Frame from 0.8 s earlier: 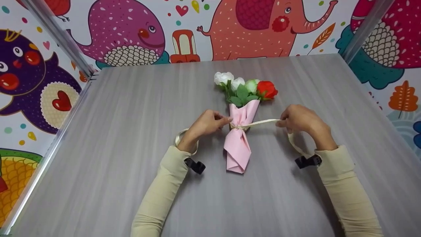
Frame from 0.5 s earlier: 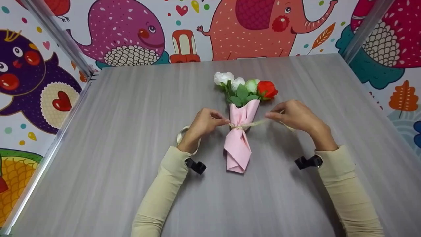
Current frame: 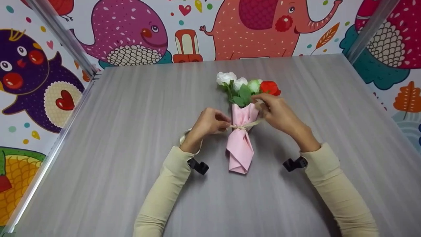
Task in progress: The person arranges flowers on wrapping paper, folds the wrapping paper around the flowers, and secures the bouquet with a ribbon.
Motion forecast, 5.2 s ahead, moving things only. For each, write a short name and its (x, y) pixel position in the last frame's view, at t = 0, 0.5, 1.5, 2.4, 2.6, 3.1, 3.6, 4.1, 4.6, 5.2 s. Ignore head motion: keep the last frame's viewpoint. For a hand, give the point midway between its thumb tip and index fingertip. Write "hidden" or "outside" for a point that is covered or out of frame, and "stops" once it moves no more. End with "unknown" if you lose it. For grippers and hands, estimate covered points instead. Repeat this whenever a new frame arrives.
cream ribbon: (243, 127) (241, 127) (235, 124) (231, 123) (230, 121) (228, 123) (238, 125) (239, 125) (238, 127) (236, 124)
left hand: (230, 127) (230, 130) (232, 118) (220, 122) (215, 117) (214, 130) (240, 147) (234, 125) stops
right hand: (254, 106) (242, 99) (232, 125) (234, 125) (236, 124) (236, 123) (238, 120) (236, 122) (233, 123) (238, 129)

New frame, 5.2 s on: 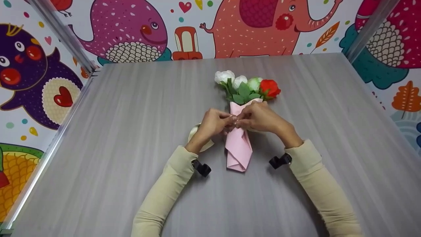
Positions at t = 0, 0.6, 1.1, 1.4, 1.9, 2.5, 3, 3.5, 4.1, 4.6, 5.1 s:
right hand: (238, 127) (255, 124) (247, 121) (239, 120) (238, 121) (237, 120) (235, 123) (239, 121) (235, 124) (238, 121) unknown

